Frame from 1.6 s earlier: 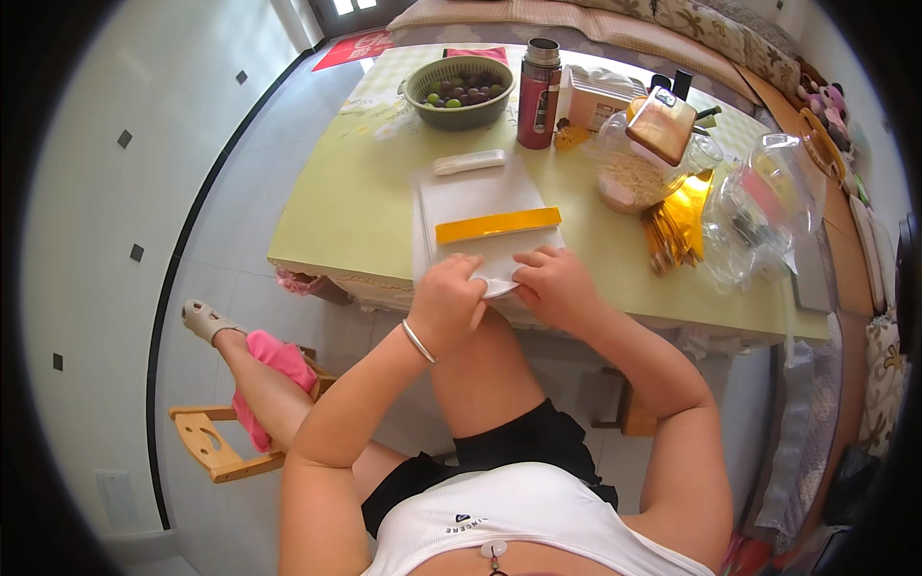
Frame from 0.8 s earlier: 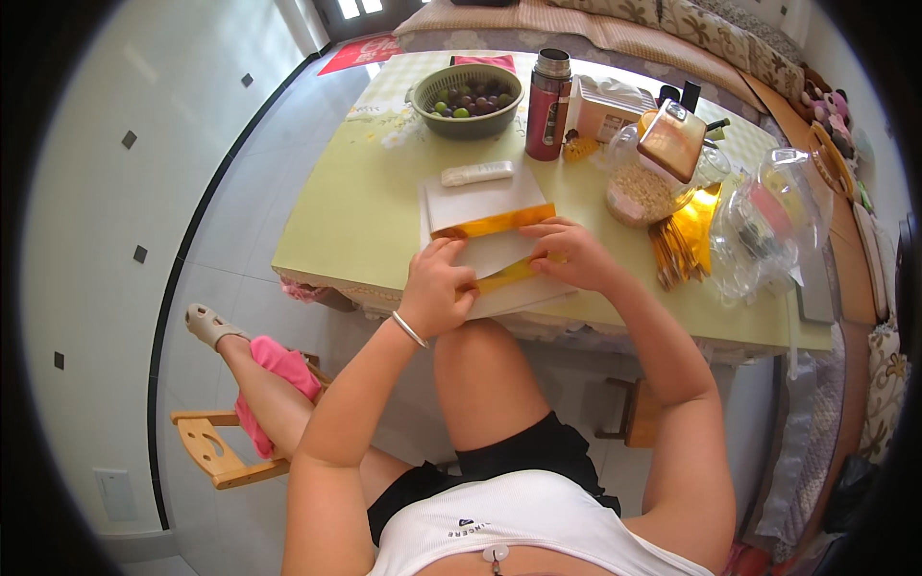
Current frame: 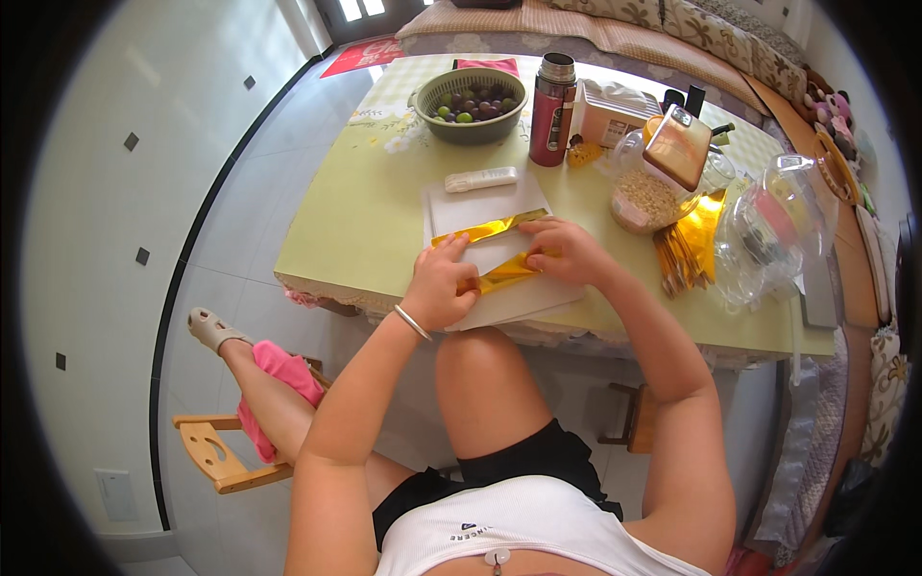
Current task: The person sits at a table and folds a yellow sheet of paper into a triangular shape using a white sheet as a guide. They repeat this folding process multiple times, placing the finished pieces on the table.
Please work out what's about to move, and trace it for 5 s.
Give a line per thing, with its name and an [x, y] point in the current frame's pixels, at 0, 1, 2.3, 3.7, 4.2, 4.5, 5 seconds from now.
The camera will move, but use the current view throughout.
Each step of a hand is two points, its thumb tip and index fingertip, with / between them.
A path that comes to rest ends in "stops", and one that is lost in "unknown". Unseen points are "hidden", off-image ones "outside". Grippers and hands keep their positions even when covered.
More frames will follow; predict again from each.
left hand: [471, 290]/[471, 284] [482, 240]/[468, 222] [516, 294]/[506, 246] [510, 290]/[506, 277] [504, 266]/[492, 272] [500, 262]/[493, 273] [487, 269]/[480, 267]
right hand: [532, 262]/[531, 253] [529, 226]/[541, 228] [496, 291]/[499, 235] [541, 276]/[544, 274] [527, 260]/[533, 240] [504, 314]/[512, 259] [497, 328]/[501, 265]

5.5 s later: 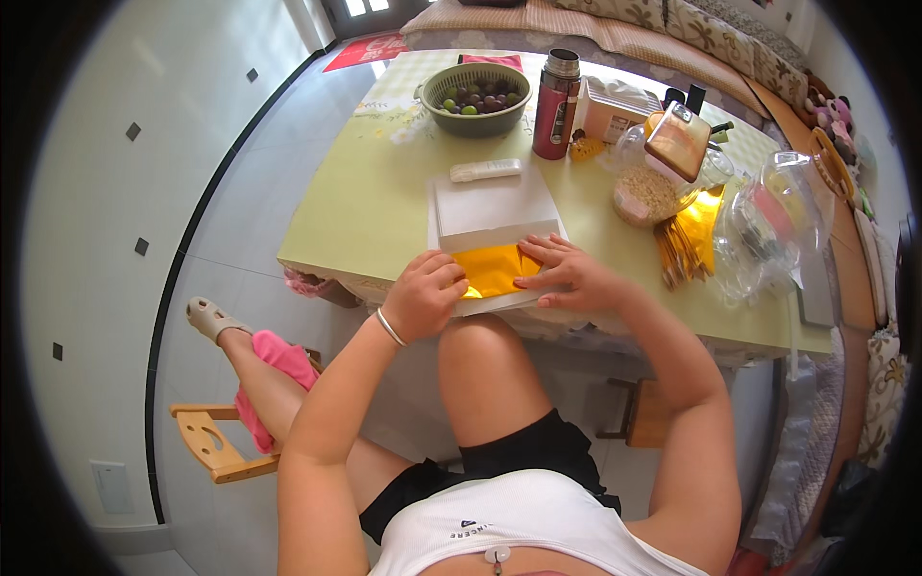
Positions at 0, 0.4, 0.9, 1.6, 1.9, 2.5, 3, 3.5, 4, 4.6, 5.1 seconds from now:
gold foil paper sheet with white back: [493, 268] [493, 264] [492, 261] [489, 262] [487, 264] [504, 265] [507, 269] [503, 271] [504, 295] [443, 281] [378, 344]
left hand: [451, 293]/[465, 282] [469, 282]/[472, 276] [462, 263]/[459, 235] [462, 263]/[458, 234] [457, 276]/[462, 267] [476, 257]/[478, 233] [497, 303]/[498, 262] [495, 325]/[501, 277] [470, 300]/[471, 284] [398, 314]/[389, 309] [343, 377]/[338, 370]
right hand: [541, 305]/[520, 285] [503, 297]/[511, 288] [500, 286]/[512, 287] [498, 285]/[490, 256] [496, 286]/[489, 256] [536, 233]/[512, 201] [525, 272]/[517, 236] [525, 294]/[518, 235] [546, 291]/[536, 272] [499, 279]/[505, 270] [439, 342]/[436, 337]

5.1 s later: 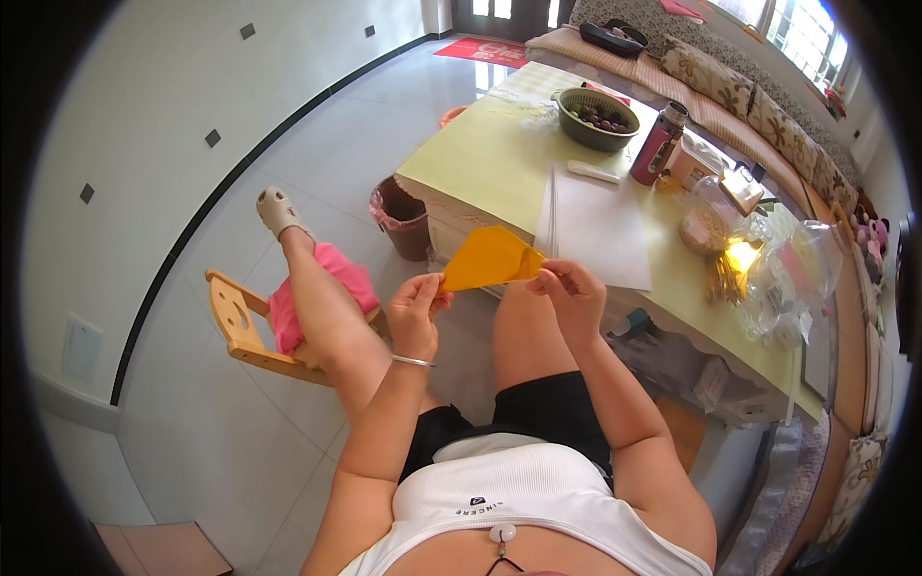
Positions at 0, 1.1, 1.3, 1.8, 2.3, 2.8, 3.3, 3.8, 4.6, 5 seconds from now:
gold foil paper sheet with white back: [490, 259] [437, 330] [435, 330] [449, 332] [470, 328] [499, 303] [532, 297] [737, 268] [737, 258] [742, 256]
left hand: [437, 282]/[435, 274] [389, 356]/[390, 349] [392, 353]/[395, 348] [401, 356]/[406, 358] [423, 355]/[428, 355] [453, 339]/[453, 336] [517, 328]/[519, 322] [463, 326]/[468, 323] [410, 337]/[414, 337] [454, 271]/[458, 266]
right hand: [545, 271]/[544, 267] [499, 322]/[496, 321] [501, 324]/[497, 326] [509, 325]/[507, 329] [524, 319]/[521, 321] [548, 307]/[544, 295] [538, 312]/[535, 305] [739, 296]/[746, 280] [744, 265]/[746, 268] [626, 291]/[632, 270]

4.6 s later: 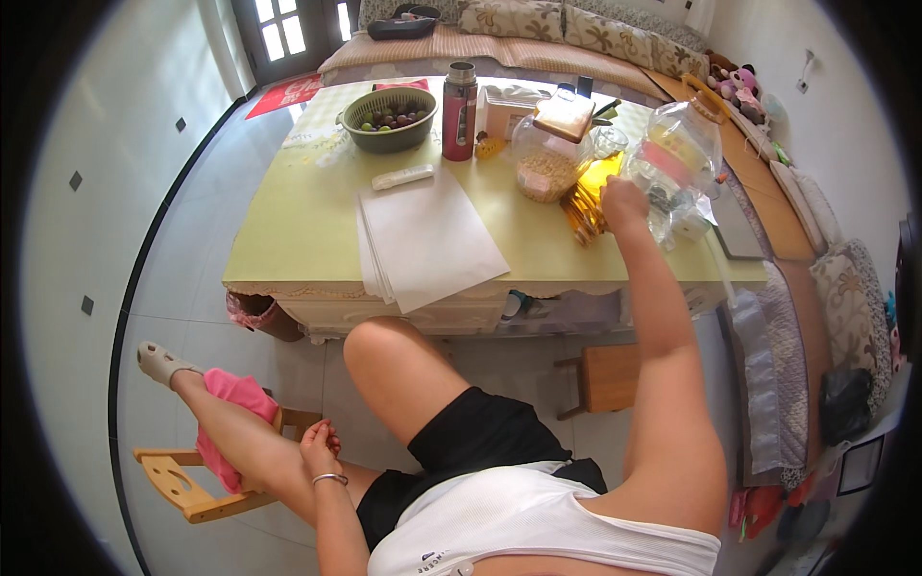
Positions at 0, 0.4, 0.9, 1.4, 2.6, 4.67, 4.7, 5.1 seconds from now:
gold foil paper sheet with white back: [429, 236] [425, 240] [421, 226] [433, 232] [431, 231] [427, 252] stops
left hand: [321, 423]/[324, 421] [313, 351]/[314, 344] [376, 291]/[380, 266] [390, 256]/[384, 256] [395, 250]/[415, 225] [379, 252]/[375, 258] [380, 253]/[376, 259] [384, 260]/[372, 265]
right hand: [607, 186]/[611, 187] [484, 285]/[478, 262] [465, 266]/[463, 263] [482, 236]/[483, 236] [472, 230]/[484, 219] [473, 234]/[480, 241] [473, 235]/[480, 242] [478, 240]/[486, 245]

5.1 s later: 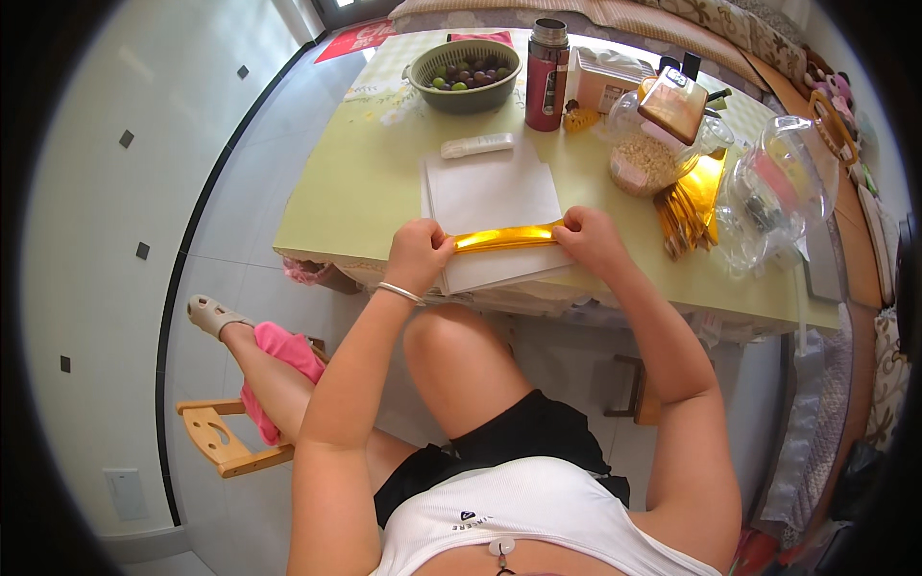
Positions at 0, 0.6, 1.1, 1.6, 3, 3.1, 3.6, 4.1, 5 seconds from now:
left hand: [450, 239]/[436, 244] [467, 247]/[501, 237] [415, 256]/[447, 228] [494, 297]/[466, 233] [483, 298]/[490, 278] [480, 287]/[482, 275] [468, 249]/[460, 249] [486, 240]/[484, 224] [528, 290]/[513, 236]
right hand: [557, 230]/[566, 235] [550, 233]/[546, 208] [525, 284]/[523, 234] [533, 268]/[538, 227] [551, 285]/[543, 271] [551, 276]/[548, 269] [545, 233]/[552, 232] [545, 223]/[560, 227] [546, 218]/[560, 224]

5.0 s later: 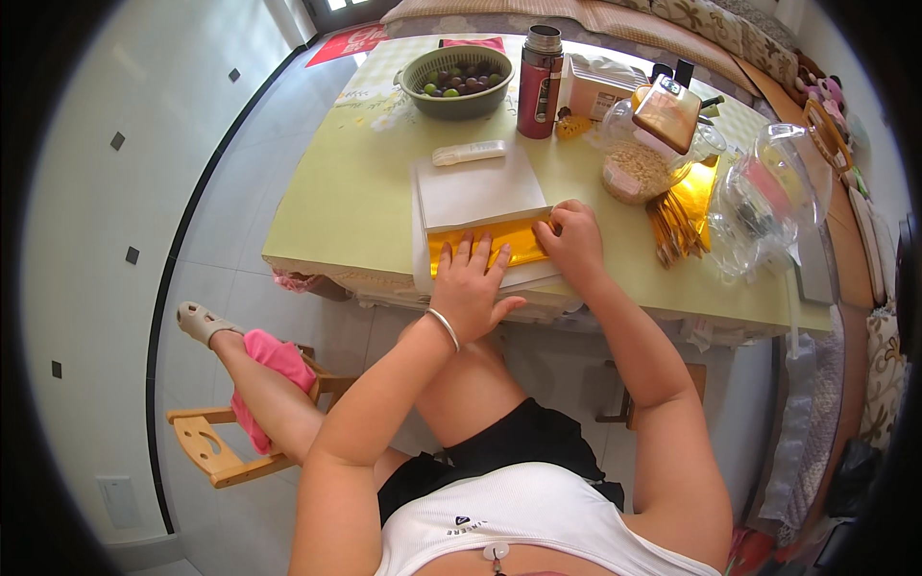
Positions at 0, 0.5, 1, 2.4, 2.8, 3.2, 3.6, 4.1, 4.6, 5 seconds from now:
left hand: [520, 299]/[505, 245] [515, 311]/[503, 248] [476, 302]/[450, 237] [500, 260]/[488, 268] [431, 278]/[444, 267] [461, 290]/[469, 282] [468, 262]/[456, 229] [469, 263]/[456, 230] [462, 300]/[482, 273] [473, 277]/[471, 266]
right hand: [538, 226]/[553, 232] [490, 290]/[497, 237] [527, 283]/[532, 240] [506, 304]/[510, 248] [515, 325]/[490, 278] [527, 290]/[519, 270] [496, 274]/[507, 273] [497, 270]/[482, 249] [495, 274]/[483, 252] [522, 243]/[509, 211]

